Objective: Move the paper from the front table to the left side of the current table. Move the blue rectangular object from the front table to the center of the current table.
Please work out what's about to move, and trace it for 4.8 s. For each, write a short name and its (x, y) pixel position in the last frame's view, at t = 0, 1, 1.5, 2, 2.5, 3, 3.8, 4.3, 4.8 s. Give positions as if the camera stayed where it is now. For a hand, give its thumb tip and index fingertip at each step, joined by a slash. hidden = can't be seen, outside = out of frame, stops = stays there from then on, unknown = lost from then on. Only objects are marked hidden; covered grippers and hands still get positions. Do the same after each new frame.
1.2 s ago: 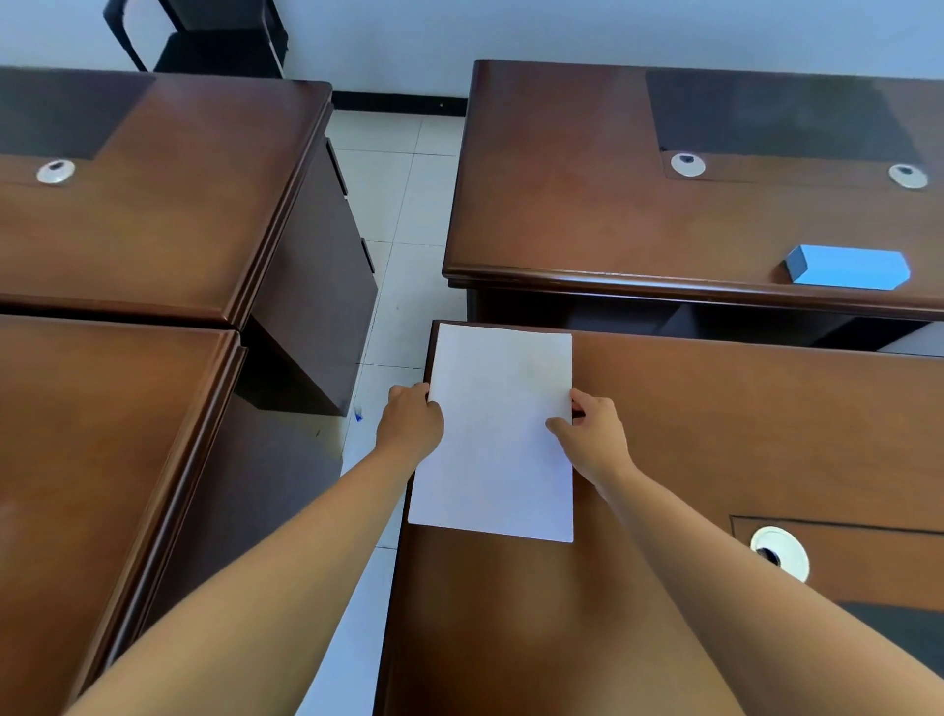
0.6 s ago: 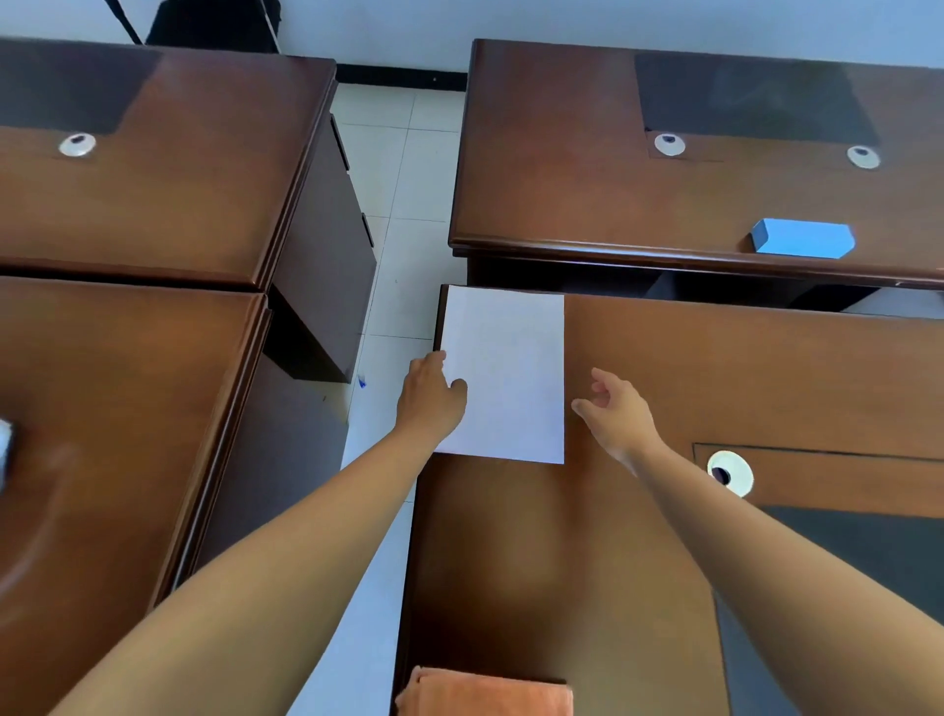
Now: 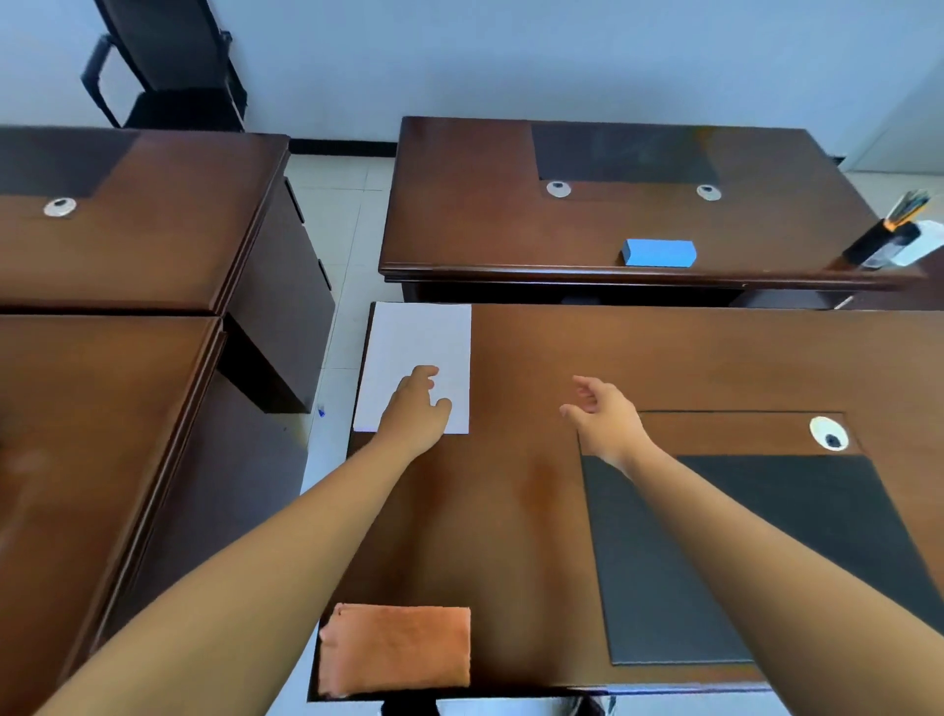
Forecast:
blue rectangular box: (659, 252) (659, 252) (659, 252) (659, 252) (659, 252) (663, 269) (673, 316) stops
left hand: (445, 398)/(436, 367) (663, 398)/(652, 369) (680, 356)/(666, 333) (636, 310)/(622, 290) (630, 310)/(611, 303) (628, 312)/(610, 303) (628, 310)/(611, 305) (683, 324)/(670, 311) (799, 377)/(778, 341)
right hand: (565, 404)/(576, 376) (799, 410)/(801, 386) (785, 360)/(778, 340) (720, 305)/(716, 285) (677, 266)/(677, 238) (684, 280)/(676, 254) (697, 323)/(686, 293) (774, 345)/(774, 302) (908, 395)/(913, 352)

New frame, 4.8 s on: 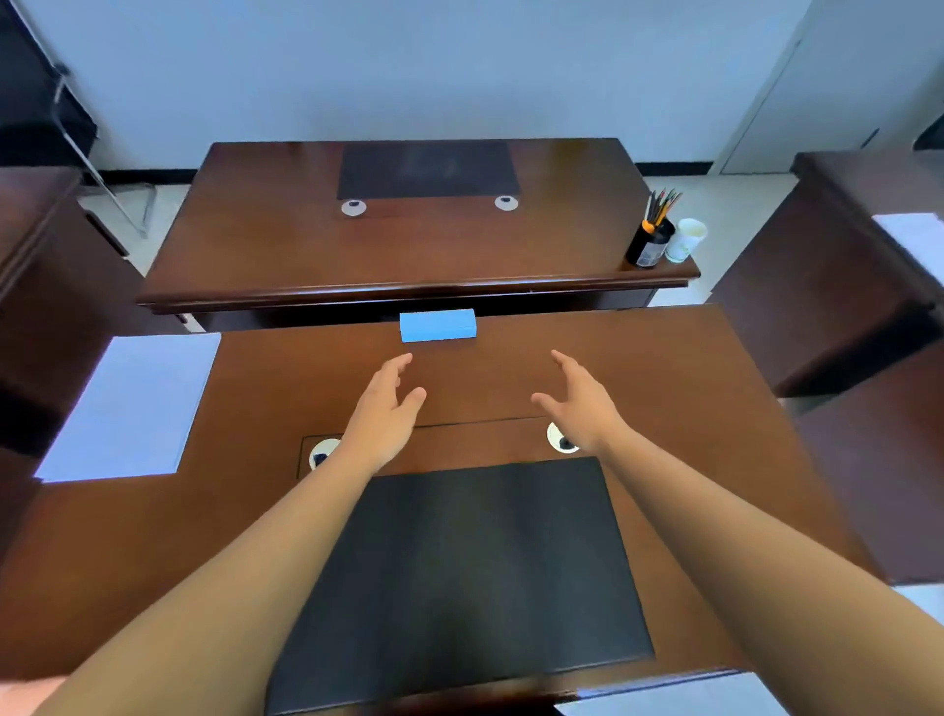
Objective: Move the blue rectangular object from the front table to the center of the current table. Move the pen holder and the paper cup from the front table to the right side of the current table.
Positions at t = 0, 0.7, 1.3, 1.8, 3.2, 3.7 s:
black pen holder with pencils: (651, 242) (651, 242) (651, 242) (651, 242) (653, 247) (712, 288)
white paper cup: (686, 239) (686, 239) (686, 239) (686, 239) (693, 243) (745, 321)
left hand: (421, 387)/(410, 351) (650, 428)/(638, 375) (771, 396)/(749, 355) (757, 317)/(743, 289) (670, 264)/(647, 241) (732, 306)/(703, 274)
right hand: (536, 395)/(556, 351) (776, 453)/(800, 391) (894, 397)/(893, 345) (854, 320)/(859, 288) (681, 261)/(694, 238) (730, 341)/(739, 316)

